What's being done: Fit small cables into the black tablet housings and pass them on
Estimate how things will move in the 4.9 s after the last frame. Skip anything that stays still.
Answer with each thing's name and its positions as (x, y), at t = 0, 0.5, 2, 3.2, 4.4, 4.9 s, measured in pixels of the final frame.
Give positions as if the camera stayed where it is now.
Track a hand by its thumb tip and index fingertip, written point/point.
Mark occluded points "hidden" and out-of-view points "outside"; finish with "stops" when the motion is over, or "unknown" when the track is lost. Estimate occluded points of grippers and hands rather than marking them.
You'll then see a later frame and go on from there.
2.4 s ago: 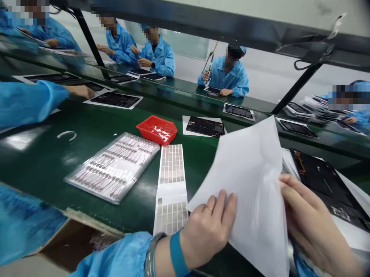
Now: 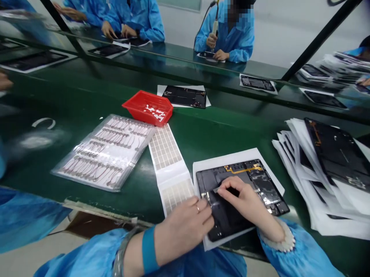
left hand: (210, 220)/(208, 221) (198, 209)/(203, 206) (198, 210)/(208, 202) (205, 210)/(209, 201) (208, 217)/(211, 203) (112, 168)/(115, 166)
right hand: (219, 189)/(221, 194) (213, 195)/(214, 204) (212, 196)/(213, 204) (226, 183)/(227, 189) (227, 190)/(229, 190) unknown

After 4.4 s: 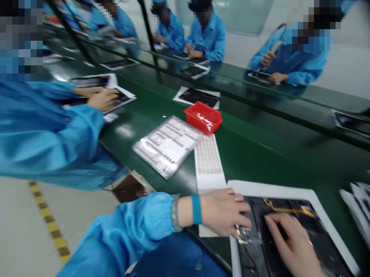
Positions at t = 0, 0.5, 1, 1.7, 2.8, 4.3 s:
black tablet housing on white foam sheet: (289, 239) (289, 239) (289, 239) (289, 239) (289, 239) (262, 228)
small cable with round motor: hidden hidden (165, 156) (184, 166) (211, 176) (317, 252)
left hand: (241, 240)/(246, 227) (169, 158)/(171, 157) (168, 157)/(165, 157) (177, 175)/(185, 171) (172, 153)/(182, 149) (252, 252)/(251, 250)

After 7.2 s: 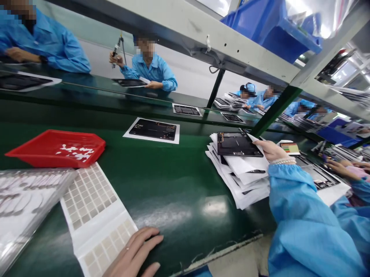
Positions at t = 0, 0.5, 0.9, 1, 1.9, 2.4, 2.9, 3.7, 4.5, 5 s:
black tablet housing on white foam sheet: hidden (175, 210) (168, 215) (166, 217) stops
white sheet of grey stickers: (99, 222) (99, 222) (99, 222) (102, 226) (97, 229) (98, 229) (84, 242) stops

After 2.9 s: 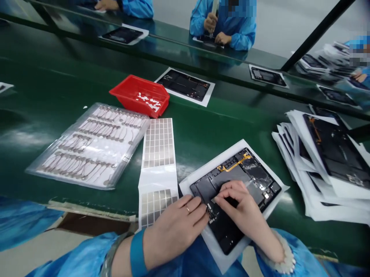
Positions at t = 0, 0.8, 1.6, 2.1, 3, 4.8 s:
left hand: (204, 218)/(208, 214) (200, 216)/(206, 212) (200, 216)/(210, 208) (206, 206)/(209, 207) (207, 213)/(212, 205) (90, 161)/(94, 167)
right hand: (216, 196)/(217, 203) (215, 201)/(215, 209) (221, 197)/(219, 203) (222, 185)/(222, 187) (222, 184)/(221, 188) unknown

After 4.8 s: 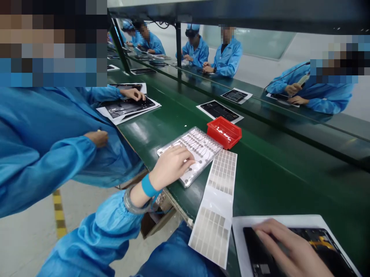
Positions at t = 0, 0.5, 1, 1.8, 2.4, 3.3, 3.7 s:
black tablet housing on white foam sheet: (295, 255) (295, 255) (295, 255) (295, 255) outside (284, 269) (282, 268)
small cable with round motor: (194, 162) (216, 188) (211, 186) (259, 226) outside outside outside
left hand: (197, 164)/(193, 168) (218, 194)/(216, 204) (208, 187)/(213, 187) (258, 219)/(247, 234) outside outside outside

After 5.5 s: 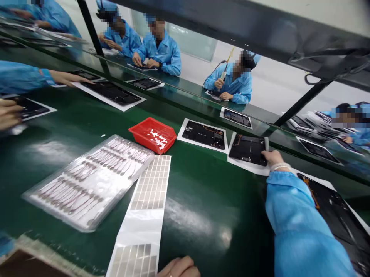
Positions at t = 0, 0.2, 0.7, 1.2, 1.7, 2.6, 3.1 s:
black tablet housing on white foam sheet: hidden hidden (243, 233) (235, 234) stops
white sheet of grey stickers: (145, 219) (145, 219) (143, 227) (154, 217) (146, 230) (153, 211) (153, 211)

